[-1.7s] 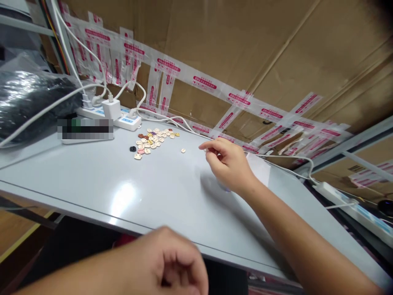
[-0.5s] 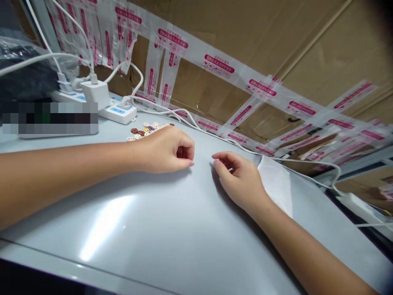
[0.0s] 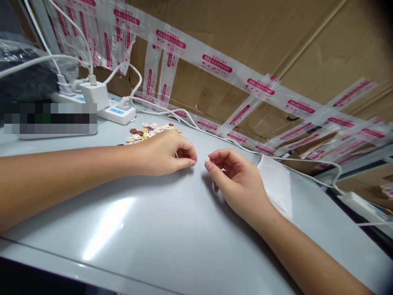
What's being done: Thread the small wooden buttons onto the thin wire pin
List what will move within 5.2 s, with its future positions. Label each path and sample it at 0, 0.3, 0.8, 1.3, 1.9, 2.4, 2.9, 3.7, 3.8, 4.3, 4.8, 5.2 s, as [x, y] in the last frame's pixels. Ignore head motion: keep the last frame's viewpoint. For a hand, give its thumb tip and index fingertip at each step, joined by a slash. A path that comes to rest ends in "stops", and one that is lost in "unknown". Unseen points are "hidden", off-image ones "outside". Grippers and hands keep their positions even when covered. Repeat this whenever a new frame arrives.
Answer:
small pale wooden button: [208, 159] [204, 160] [200, 163] [203, 164] [203, 166] [208, 161] [210, 160] [210, 156] [211, 156] [210, 160] [208, 160] [206, 161]
small pale wooden button: hidden hidden hidden hidden hidden hidden hidden [196, 142] [197, 142] [206, 150] stops
thin wire pin: hidden hidden [197, 165] [199, 166] [199, 167] [206, 161] [207, 160] [207, 156] [209, 156] hidden hidden hidden
left hand: [192, 163]/[193, 166] [191, 166]/[195, 169] [194, 169]/[195, 173] [198, 168]/[197, 172] [197, 168]/[199, 173] [188, 151]/[193, 149] [184, 153]/[189, 157] [200, 149]/[196, 146] [202, 148]/[199, 145] [208, 154]/[207, 156] [208, 160]/[210, 163] [208, 151]/[205, 149]
right hand: [205, 164]/[208, 160] [204, 164]/[204, 162] [200, 167]/[200, 166] [198, 168]/[202, 166] [196, 169]/[203, 167] [202, 165]/[208, 161] [204, 164]/[210, 160] [208, 158]/[212, 160] [210, 157]/[214, 158] [207, 158]/[209, 163] stops

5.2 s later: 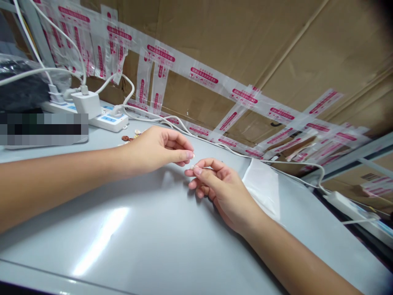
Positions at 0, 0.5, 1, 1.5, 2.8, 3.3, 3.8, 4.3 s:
small pale wooden button: [193, 154] [196, 161] [196, 161] [196, 161] stops
left hand: [195, 158]/[193, 156] [198, 158]/[192, 162] [198, 158]/[191, 162] [199, 159]/[192, 163] [192, 166]/[197, 168] [190, 166]/[196, 170] [191, 166]/[195, 169] [192, 169]/[200, 166]

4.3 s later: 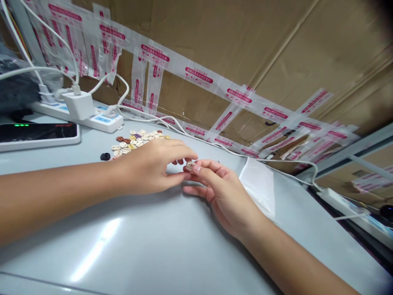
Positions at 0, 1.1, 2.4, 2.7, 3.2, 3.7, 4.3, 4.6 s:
white padded envelope: [258, 187] [258, 187] [258, 187] [258, 187] [252, 179] [251, 180] [279, 161] [292, 154]
small pale wooden button: [190, 166] hidden [190, 164] [238, 186] hidden hidden hidden hidden
small pale wooden button: [192, 164] hidden [191, 163] [239, 185] hidden hidden hidden hidden
left hand: [187, 170]/[195, 166] [176, 176]/[173, 178] [186, 181]/[179, 165] [157, 171]/[160, 177] [161, 176]/[166, 183] [161, 182]/[164, 189] [171, 172]/[173, 178] [186, 168]/[193, 146]
right hand: [191, 163]/[192, 169] [181, 175]/[184, 179] [191, 165]/[196, 169] [244, 183]/[245, 186] [249, 199]/[249, 202] [246, 195]/[242, 196] [314, 159]/[303, 163] [333, 135]/[318, 136]

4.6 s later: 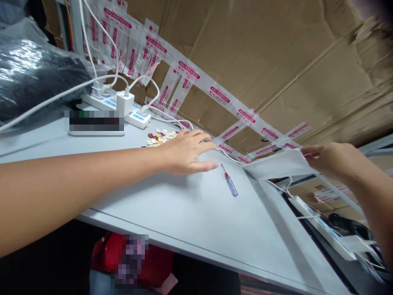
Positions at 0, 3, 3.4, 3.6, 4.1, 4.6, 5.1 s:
white padded envelope: [279, 166] [259, 184] stops
small blue and red screwdriver: [230, 182] [230, 182] [230, 182] [222, 167] [214, 161] [214, 161] [217, 159]
left hand: [216, 165]/[216, 150] [190, 138]/[189, 138] [179, 137]/[177, 139] [176, 141]/[173, 144] [176, 146]/[175, 145] [176, 148]/[174, 148] [179, 148]/[178, 147]

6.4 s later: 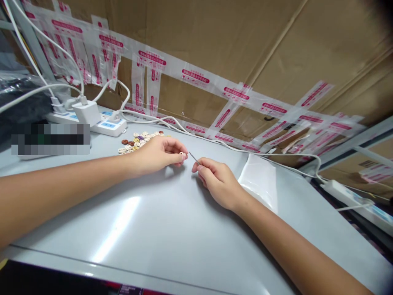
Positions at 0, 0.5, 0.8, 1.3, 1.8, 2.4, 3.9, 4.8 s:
right hand: [200, 168]/[194, 175] [198, 170]/[192, 179] [198, 172]/[192, 181] [197, 173]/[190, 181] [194, 172]/[188, 182] [194, 173]/[200, 186] [188, 163]/[183, 172] unknown

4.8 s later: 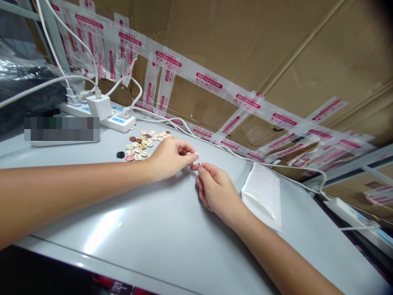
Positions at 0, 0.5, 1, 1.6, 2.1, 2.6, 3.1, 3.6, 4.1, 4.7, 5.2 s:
small blue and red screwdriver: [210, 167] [216, 168] [216, 164] [221, 163] [222, 166] hidden hidden hidden hidden hidden hidden
small pale wooden button: [197, 156] [200, 163] hidden hidden hidden [205, 167] [196, 169] [198, 169] [199, 167] stops
left hand: [198, 157]/[196, 157] [202, 164]/[200, 169] [191, 165]/[192, 169] [171, 166]/[180, 170] unknown

